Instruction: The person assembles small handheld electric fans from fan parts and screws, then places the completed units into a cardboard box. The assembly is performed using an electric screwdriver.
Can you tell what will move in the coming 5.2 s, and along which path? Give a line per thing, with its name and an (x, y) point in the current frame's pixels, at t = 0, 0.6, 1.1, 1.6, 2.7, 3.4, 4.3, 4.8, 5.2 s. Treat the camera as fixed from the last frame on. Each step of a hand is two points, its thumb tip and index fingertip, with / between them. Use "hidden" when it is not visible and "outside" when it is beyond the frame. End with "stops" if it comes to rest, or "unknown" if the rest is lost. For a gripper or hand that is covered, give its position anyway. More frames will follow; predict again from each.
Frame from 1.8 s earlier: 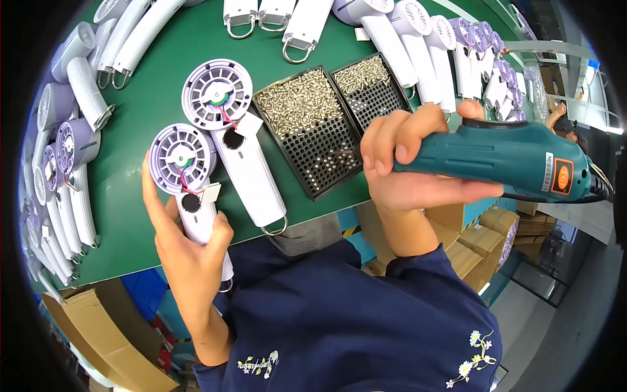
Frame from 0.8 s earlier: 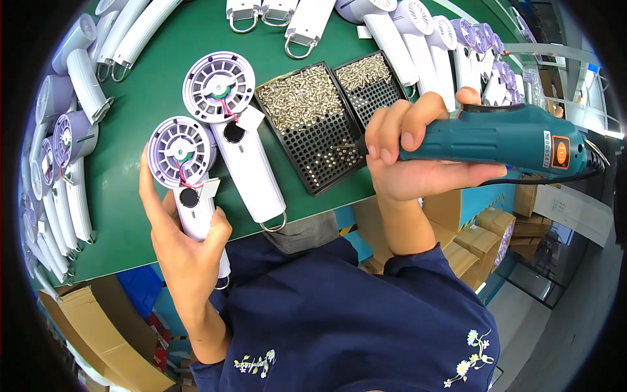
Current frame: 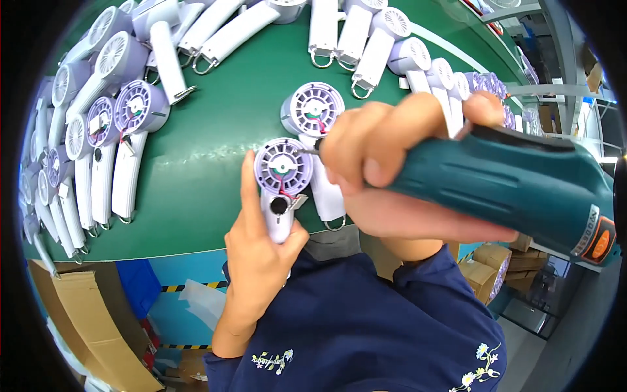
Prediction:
teal electric screwdriver: (485, 186) (430, 104) (427, 93) (494, 191) (504, 199) (360, 182) (357, 105) (403, 118) (453, 213)
lilac handheld fan with exposed wiring: (279, 199) (293, 191) (302, 193) (265, 196) (274, 196) (271, 214) (276, 196) (247, 164) (236, 107)
left hand: (289, 222)/(250, 155) (306, 226)/(256, 157) (311, 213)/(262, 143) (279, 220)/(239, 147) (283, 220)/(246, 151) (292, 213)/(250, 147) (293, 209)/(252, 142) (276, 169)/(242, 107) (255, 111)/(208, 76)
right hand: (520, 243)/(506, 92) (467, 194)/(389, 46) (432, 131)/(380, 70) (505, 224)/(488, 145) (525, 241)/(524, 144) (354, 230)/(254, 136) (304, 188)/(291, 100) (387, 173)/(293, 57) (461, 246)/(415, 190)

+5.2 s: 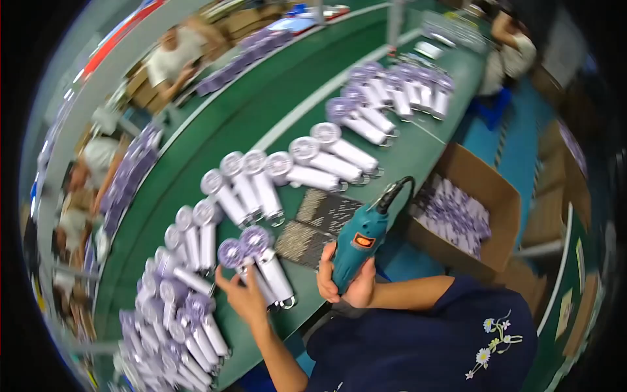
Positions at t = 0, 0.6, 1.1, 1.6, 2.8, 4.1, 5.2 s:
teal electric screwdriver: (358, 243) (453, 246) (456, 307) (430, 330) (458, 295) stops
lilac handheld fan with exposed wiring: (245, 270) (232, 257) (210, 259) (443, 189) (448, 174) hidden hidden
lilac handheld fan with exposed wiring: (267, 261) (251, 245) (228, 254) (459, 199) (457, 182) hidden hidden
pair of lilac handheld fans: (362, 93) (362, 93) (362, 93) (362, 93) (362, 93) (480, 139) (434, 186)
left hand: (252, 267)/(222, 266) (270, 257)/(236, 247) (249, 266)/(221, 252) (457, 225)/(450, 200) (460, 184)/(457, 178) (479, 167)/(473, 145) (436, 200)/(433, 188)
right hand: (380, 257)/(323, 254) (467, 251)/(442, 246) (459, 304)/(449, 313) (433, 327)/(419, 334) (459, 300)/(446, 299) (457, 297)/(443, 293) (460, 301)/(446, 296)

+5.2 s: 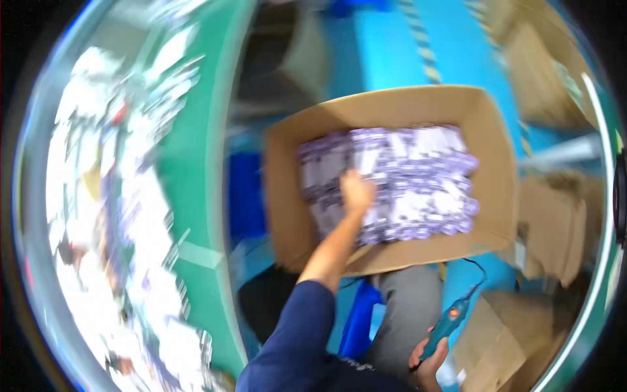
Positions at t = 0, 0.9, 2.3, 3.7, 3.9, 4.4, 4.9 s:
teal electric screwdriver: (443, 330) (446, 313) (449, 352) (447, 316) (446, 314) (453, 330) (457, 352)
pair of lilac handheld fans: (361, 162) (371, 148) stops
pair of lilac handheld fans: hidden (162, 251) (401, 150) stops
pair of lilac handheld fans: (167, 175) (167, 175) hidden (157, 162) (150, 152) (446, 143) (431, 142)
left hand: (373, 180)/(358, 169) (176, 225)/(165, 249) (413, 162)/(398, 154) (176, 149)/(161, 170) (176, 145)/(153, 161) (441, 175)/(421, 149) (439, 160)/(425, 151)
right hand: (449, 337)/(430, 331) (455, 314)/(436, 308) (447, 356)/(429, 348) (452, 320)/(433, 314) (452, 317)/(433, 313) (454, 338)/(435, 331) (441, 361)/(437, 353)

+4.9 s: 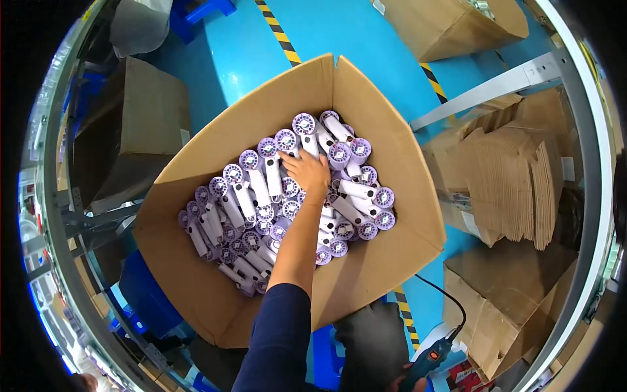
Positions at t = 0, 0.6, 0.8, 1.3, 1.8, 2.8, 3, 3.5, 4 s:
teal electric screwdriver: (427, 361) (427, 338) (406, 338) (393, 327) (396, 342) (418, 350) (421, 351) (422, 352) (416, 354)
pair of lilac handheld fans: (100, 358) (100, 358) (100, 358) (94, 344) (70, 315) (329, 128) (323, 132) (316, 143) (316, 143)
lilac handheld fan with exposed wiring: hidden hidden hidden hidden hidden (249, 282) (249, 282) (234, 280) (223, 295)
left hand: (320, 155)/(299, 153) (308, 207)/(276, 188) (79, 286)/(64, 294) (95, 317)/(99, 337) (79, 302)/(78, 311) (342, 143)/(319, 147) (336, 136)/(315, 140) (258, 261)/(253, 255) (241, 262)/(240, 266)
right hand: (409, 380)/(405, 367) (429, 345)/(406, 336) (418, 334)/(394, 329) (409, 334)/(385, 328) (402, 346)/(379, 343) (416, 360)/(391, 364) (423, 358)/(397, 361) (431, 358)/(407, 349) (422, 361)/(400, 349)

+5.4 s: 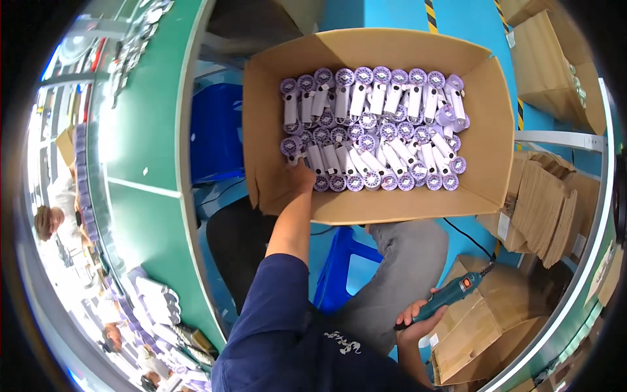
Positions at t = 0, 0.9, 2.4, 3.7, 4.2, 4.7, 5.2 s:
teal electric screwdriver: (446, 297) (471, 284) (301, 273) (152, 341) (170, 389) (165, 377) (156, 353)
lilac handheld fan with white grille: hidden (152, 360) (132, 271) (204, 378) (204, 378) (204, 375) (212, 366)
lilac handheld fan with white grille: hidden (149, 360) (128, 255) (199, 374) (199, 374) (201, 370) (202, 355)
left hand: (308, 169)/(301, 157) (210, 381)/(205, 375) (149, 250)/(142, 258) (318, 321)/(315, 313) (283, 318)/(281, 309) (227, 377)/(205, 371) (231, 359)/(208, 355)
right hand: (450, 305)/(434, 288) (486, 284)/(463, 273) (307, 275)/(298, 271) (155, 351)/(146, 314) outside/(150, 366) outside/(154, 354) (156, 371)/(145, 329)

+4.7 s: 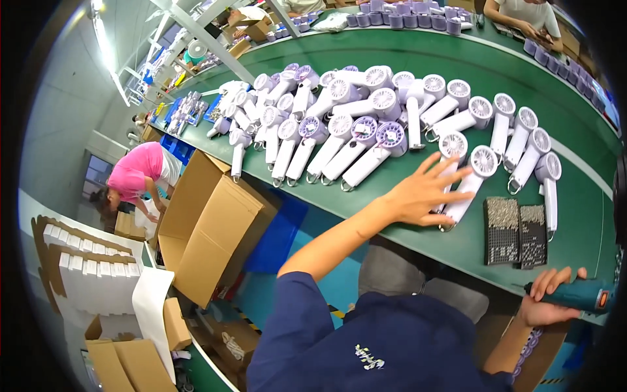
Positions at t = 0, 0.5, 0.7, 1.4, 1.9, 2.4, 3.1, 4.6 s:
teal electric screwdriver: (578, 294) (579, 275) (578, 282) (569, 240) (555, 233) (554, 232) (557, 232) (531, 231)
lilac handheld fan with white grille: (446, 169) (442, 180) (445, 183) (443, 190) stops
left hand: (453, 225)/(473, 197) (467, 239)/(479, 208) (473, 242)/(484, 208) (462, 243)/(477, 212) (465, 246)/(478, 215) (466, 243)/(477, 223) (477, 245)/(482, 235) (473, 238)/(480, 228)
right hand: (577, 314)/(579, 261) (585, 291)/(582, 250) (584, 297)/(583, 258) (579, 267)/(579, 205) (559, 265)/(557, 203) (562, 259)/(559, 200) (574, 249)/(568, 195) (511, 241)/(523, 214)

